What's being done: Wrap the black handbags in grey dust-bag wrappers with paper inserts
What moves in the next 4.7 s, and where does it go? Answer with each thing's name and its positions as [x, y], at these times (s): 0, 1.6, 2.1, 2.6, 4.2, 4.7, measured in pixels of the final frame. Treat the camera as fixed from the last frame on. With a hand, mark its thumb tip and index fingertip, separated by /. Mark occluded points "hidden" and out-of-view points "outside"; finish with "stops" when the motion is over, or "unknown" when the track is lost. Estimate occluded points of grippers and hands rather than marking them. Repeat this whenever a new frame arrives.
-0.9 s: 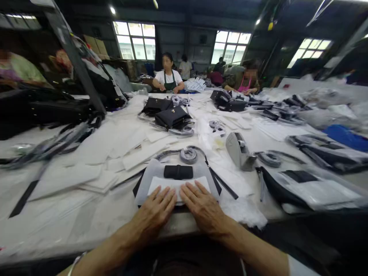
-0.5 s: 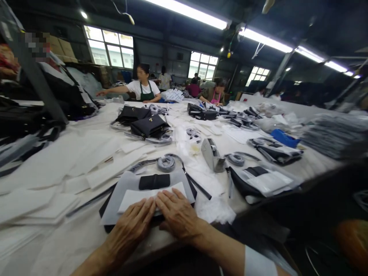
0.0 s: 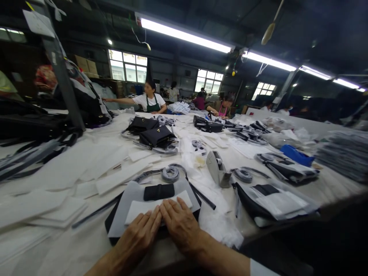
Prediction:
pale blue folded foam insert: hidden hidden hidden outside [161, 224] [159, 225]
left hand: [147, 226]/[162, 212] [160, 221]/[170, 204] [157, 222]/[167, 205] [153, 219]/[167, 206] [160, 220]/[167, 205] [161, 222]/[166, 206]
right hand: [165, 217]/[159, 205] outside unknown

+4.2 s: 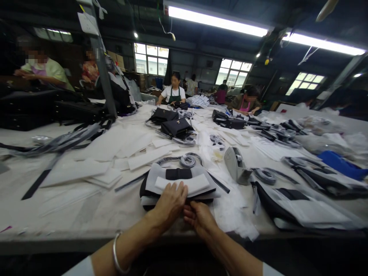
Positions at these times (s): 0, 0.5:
right hand: [185, 199]/[186, 201] [197, 206]/[185, 197]

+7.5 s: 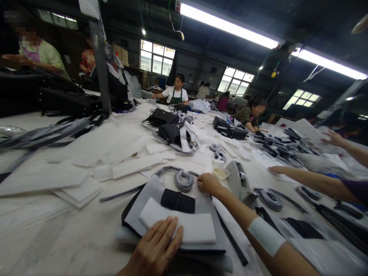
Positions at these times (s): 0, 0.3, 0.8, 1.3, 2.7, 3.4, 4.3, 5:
black handbag with grey wrapper and white pad: [174, 217] [173, 219] [168, 217] [171, 218] [156, 215] [156, 212] stops
pale blue folded foam insert: [175, 255] [174, 257] [168, 250] [168, 246] [154, 250] [151, 247] stops
translucent white paper strip: [220, 209] [222, 216] [198, 210] [197, 240] [190, 209] [181, 241] [185, 229] [186, 230]
left hand: [169, 245]/[183, 230] [171, 245]/[183, 229] [173, 245]/[189, 233] [170, 243]/[188, 232] [148, 239]/[168, 227] [157, 244]/[171, 229] [177, 236]/[186, 229] [176, 236]/[186, 227]
right hand: [196, 183]/[197, 183] [195, 181]/[198, 179] [211, 236]/[205, 238] outside [192, 194]/[187, 197] [190, 244]/[174, 229] [191, 197]/[188, 202] [189, 192]/[187, 195]

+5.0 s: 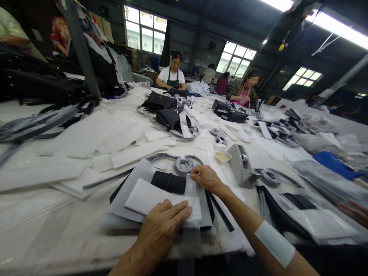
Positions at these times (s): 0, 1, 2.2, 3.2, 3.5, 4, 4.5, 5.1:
translucent white paper strip: [192, 211] [194, 216] [196, 224] [193, 227] [195, 231] [194, 219] [193, 204] [192, 200]
left hand: [183, 218]/[192, 209] [185, 228]/[195, 215] [185, 227]/[195, 218] [183, 222]/[194, 214] [184, 227]/[194, 219] [184, 227]/[193, 220] [190, 241]/[191, 225] [192, 222]/[191, 212]
right hand: [192, 176]/[191, 179] [199, 265]/[185, 259] outside [192, 215]/[191, 220] [216, 274]/[205, 270] [198, 275]/outside [194, 212]/[194, 219] [192, 199]/[194, 204]

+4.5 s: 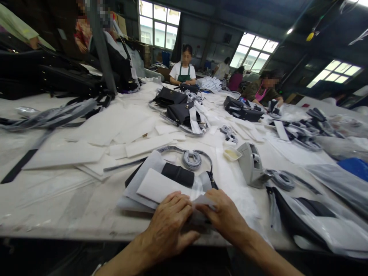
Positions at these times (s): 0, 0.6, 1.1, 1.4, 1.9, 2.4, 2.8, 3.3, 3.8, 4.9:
left hand: [195, 229]/[197, 214] [198, 212]/[198, 203] [200, 214]/[198, 205] [201, 214]/[196, 203] [200, 217]/[196, 188] [200, 217]/[196, 189] [201, 217]/[195, 186] stops
right hand: [200, 203]/[200, 210] [198, 192]/[201, 196] [198, 201]/[194, 191] [200, 195]/[199, 198] [203, 203]/[197, 186] [206, 198]/[203, 189] [214, 185]/[214, 174] [205, 190]/[201, 186] [202, 199]/[196, 188] [204, 202]/[200, 181]

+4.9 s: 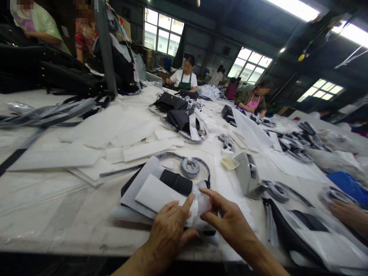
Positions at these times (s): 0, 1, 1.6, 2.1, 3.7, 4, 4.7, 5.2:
translucent white paper strip: [200, 205] [198, 205] [198, 204] [199, 203] [200, 204] [198, 206] [197, 213] [196, 207]
piece of clear tape: hidden hidden hidden hidden [266, 190] [252, 192] [192, 207] [192, 204]
left hand: [199, 231]/[194, 195] [199, 228]/[195, 199] [198, 227]/[200, 204] [195, 225]/[202, 215] [196, 230]/[199, 216] stops
right hand: [203, 213]/[199, 191] [202, 219]/[195, 205] [199, 202]/[202, 214] [199, 203]/[197, 210] [268, 185]/[268, 194] [253, 192]/[254, 200] [194, 213]/[198, 206] [204, 201]/[191, 192]

